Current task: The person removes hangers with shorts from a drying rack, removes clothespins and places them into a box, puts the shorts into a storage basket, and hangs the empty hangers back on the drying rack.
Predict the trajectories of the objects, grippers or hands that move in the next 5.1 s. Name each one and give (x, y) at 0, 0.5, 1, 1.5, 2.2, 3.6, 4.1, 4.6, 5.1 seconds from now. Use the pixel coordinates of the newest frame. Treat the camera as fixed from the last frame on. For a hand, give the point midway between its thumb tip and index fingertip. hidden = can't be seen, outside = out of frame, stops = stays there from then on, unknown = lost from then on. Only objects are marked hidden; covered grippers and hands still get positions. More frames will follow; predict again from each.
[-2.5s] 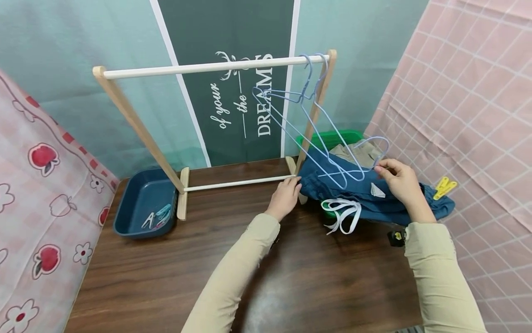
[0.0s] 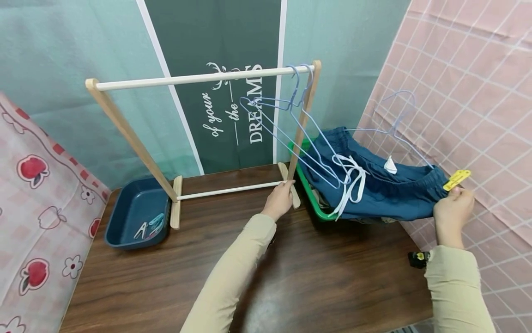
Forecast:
blue shorts with white drawstring: (374, 183) (368, 193) (370, 193) (363, 200) (358, 202) (358, 202) (357, 201) (356, 200) (353, 199)
light blue wire hanger: (388, 144) (362, 153) (353, 152) (341, 163) (330, 162) (325, 163) (325, 162) (331, 156) (335, 155)
yellow clothespin: (456, 179) (423, 177) (408, 168) (387, 173) (375, 186) (365, 188) (364, 185) (360, 174) (349, 154)
left hand: (300, 186) (332, 190) (371, 195) (385, 181) (383, 183) (368, 179) (367, 179) (363, 172) (350, 154)
right hand: (466, 195) (439, 186) (420, 178) (400, 181) (386, 194) (380, 197) (382, 198) (380, 191) (378, 181)

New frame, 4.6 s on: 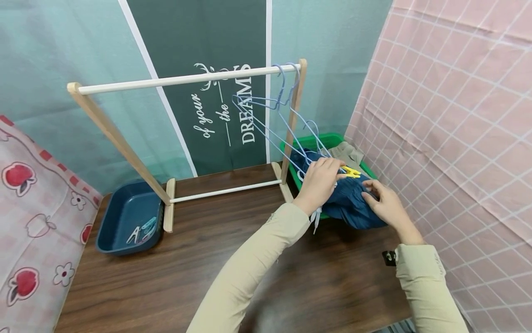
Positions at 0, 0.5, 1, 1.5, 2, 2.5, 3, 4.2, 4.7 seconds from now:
blue shorts with white drawstring: (347, 198) (344, 197) (340, 194) stops
light blue wire hanger: (322, 154) (325, 153) (327, 155) (328, 155) (328, 155) (328, 155) (328, 155) (329, 154) (340, 155)
yellow clothespin: (350, 172) (337, 152) (286, 128) (207, 131) (158, 168) (134, 214) (138, 226) (147, 224) (144, 227)
left hand: (352, 169) (338, 152) (288, 131) (211, 134) (158, 171) (132, 217) (136, 229) (141, 228) (163, 198)
right hand: (371, 189) (368, 178) (366, 180) (363, 176) (360, 178) (360, 178) (359, 178) (360, 180) (375, 176)

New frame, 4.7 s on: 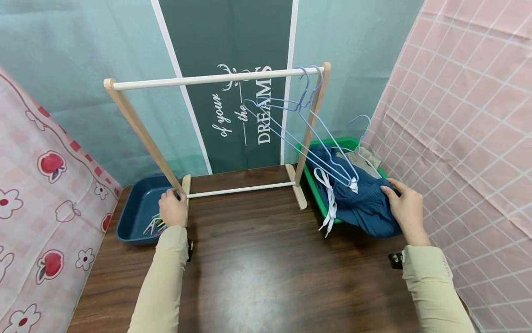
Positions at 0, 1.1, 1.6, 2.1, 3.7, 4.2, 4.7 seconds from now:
blue shorts with white drawstring: (357, 198) (375, 198) (371, 201) (372, 200) (367, 203) (362, 202) (355, 203)
light blue wire hanger: (358, 159) (377, 167) (368, 174) (355, 175) hidden hidden (349, 171)
left hand: (180, 193) (276, 180) (298, 181) (320, 180) (324, 171) (320, 172) (319, 172)
right hand: (395, 183) (436, 182) (425, 180) (409, 176) unknown

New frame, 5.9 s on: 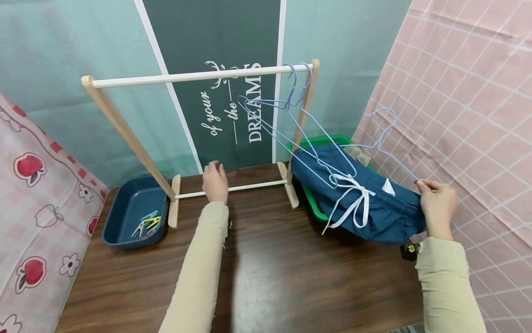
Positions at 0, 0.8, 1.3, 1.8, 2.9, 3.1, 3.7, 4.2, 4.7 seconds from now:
light blue wire hanger: (374, 162) (388, 164) (389, 165) (390, 163) (430, 162) (436, 160) (460, 147) (454, 120) (376, 101)
left hand: (224, 163) (147, 163) (147, 159) (152, 158) stops
right hand: (431, 180) (446, 182) (446, 184) (449, 177) (508, 179) (517, 178) outside (509, 162) (444, 136)

